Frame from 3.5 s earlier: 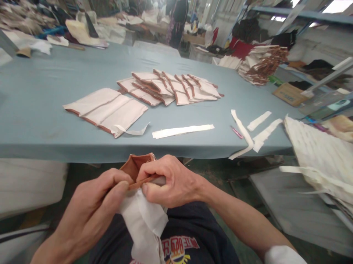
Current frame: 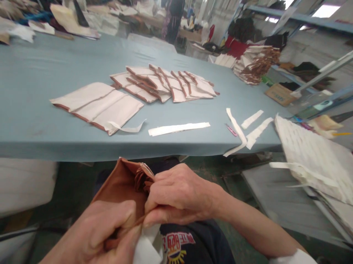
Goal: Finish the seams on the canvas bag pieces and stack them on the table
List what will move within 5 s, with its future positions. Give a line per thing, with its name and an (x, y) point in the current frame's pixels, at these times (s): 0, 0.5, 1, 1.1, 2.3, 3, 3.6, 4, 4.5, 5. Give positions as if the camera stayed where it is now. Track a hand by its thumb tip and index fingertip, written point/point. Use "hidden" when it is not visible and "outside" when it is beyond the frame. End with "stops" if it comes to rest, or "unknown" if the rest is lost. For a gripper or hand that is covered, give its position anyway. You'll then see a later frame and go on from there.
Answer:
cream canvas bag with brown lining: (133, 209) (139, 213) (149, 187) (153, 183) (154, 195) (141, 205) (132, 210) (138, 209) (147, 204) (149, 204)
right hand: (134, 233)/(148, 215) (151, 194)/(157, 188) (150, 171)/(162, 174) (153, 165)/(165, 169) (148, 177)/(158, 173) (139, 182)/(148, 180) (134, 190)/(144, 183) (139, 188)/(147, 182) (144, 191)/(147, 186) (147, 188)/(150, 187)

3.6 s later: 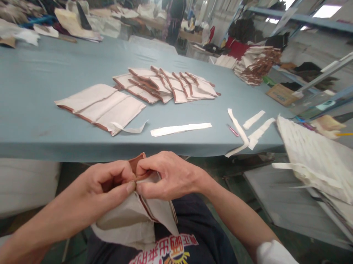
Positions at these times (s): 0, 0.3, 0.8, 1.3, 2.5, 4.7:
cream canvas bag with brown lining: (137, 209) (143, 208) (152, 204) (153, 203) (157, 210) (165, 197)
left hand: (134, 182)/(122, 197) (129, 183)/(127, 194) (126, 192)/(143, 190) (133, 184)/(140, 182) unknown
right hand: (139, 189)/(148, 182) (143, 187)/(151, 182) (149, 190)/(152, 186) (151, 187)/(154, 186) (157, 181)/(153, 186) (165, 184)/(176, 168)

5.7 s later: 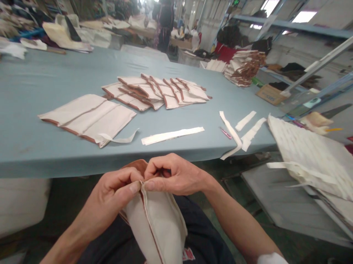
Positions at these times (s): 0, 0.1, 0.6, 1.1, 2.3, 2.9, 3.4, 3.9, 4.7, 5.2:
cream canvas bag with brown lining: (153, 216) (153, 216) (146, 223) (132, 241) (139, 229) (136, 228) (126, 233) (127, 232) (132, 234) (140, 235)
left hand: (142, 181)/(135, 200) (142, 182)/(137, 200) (133, 188)/(117, 210) (113, 208)/(106, 231) (113, 198)/(117, 212) unknown
right hand: (136, 199)/(151, 187) (138, 194)/(151, 187) (143, 185)/(149, 192) (102, 240)/(138, 207) (129, 196)/(137, 199) (117, 227)/(138, 204) (104, 224)/(137, 210) (125, 208)/(130, 217) (123, 227)/(147, 214) (103, 219)/(135, 212)

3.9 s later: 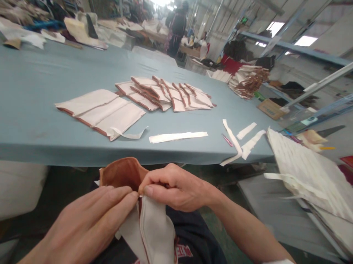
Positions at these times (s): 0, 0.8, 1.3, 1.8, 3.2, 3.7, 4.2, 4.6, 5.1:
cream canvas bag with brown lining: (142, 216) (149, 216) (156, 218) (149, 211) (139, 206) (151, 219) (156, 208) (162, 205) (156, 205)
left hand: (109, 211)/(134, 200) (133, 197)/(130, 215) (149, 182)/(125, 197) (136, 180)/(128, 200) unknown
right hand: (143, 194)/(146, 203) (144, 208)/(162, 201) (137, 195)/(153, 198) (142, 194)/(153, 197) (165, 196)/(159, 198) (185, 161)/(171, 180) (158, 183)/(169, 177) (156, 191)/(168, 177) (151, 194)/(164, 179)

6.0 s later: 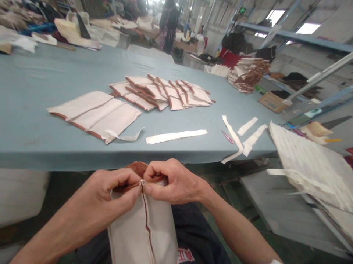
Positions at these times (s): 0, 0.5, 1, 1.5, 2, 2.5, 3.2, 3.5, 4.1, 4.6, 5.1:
cream canvas bag with brown lining: (143, 220) (142, 219) (138, 221) (139, 223) (138, 221) (138, 221) (136, 224) (138, 228) (146, 221) (138, 229) (135, 233)
left hand: (139, 186)/(137, 201) (139, 186)/(132, 204) (139, 183)/(130, 200) (132, 189)/(129, 200) (137, 173)/(132, 193) (141, 185)/(130, 202) (134, 184)/(131, 197) (131, 185)/(127, 202) unknown
right hand: (140, 191)/(151, 187) (147, 183)/(150, 185) (141, 188)/(147, 186) (136, 188)/(145, 186) (131, 194)/(148, 185) (128, 201)/(146, 187) (132, 196)/(146, 190) (141, 191)/(151, 189) (145, 194)/(148, 196) (133, 204)/(142, 200) (144, 198)/(143, 201)

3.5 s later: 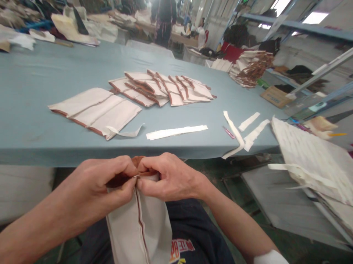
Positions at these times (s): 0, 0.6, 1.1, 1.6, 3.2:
cream canvas bag with brown lining: (139, 217) (146, 211) (139, 218) (136, 222) (151, 205)
right hand: (141, 184)/(151, 181) (146, 186)/(148, 187) (133, 195)/(143, 191) (145, 190)/(143, 193) (151, 176)/(154, 179)

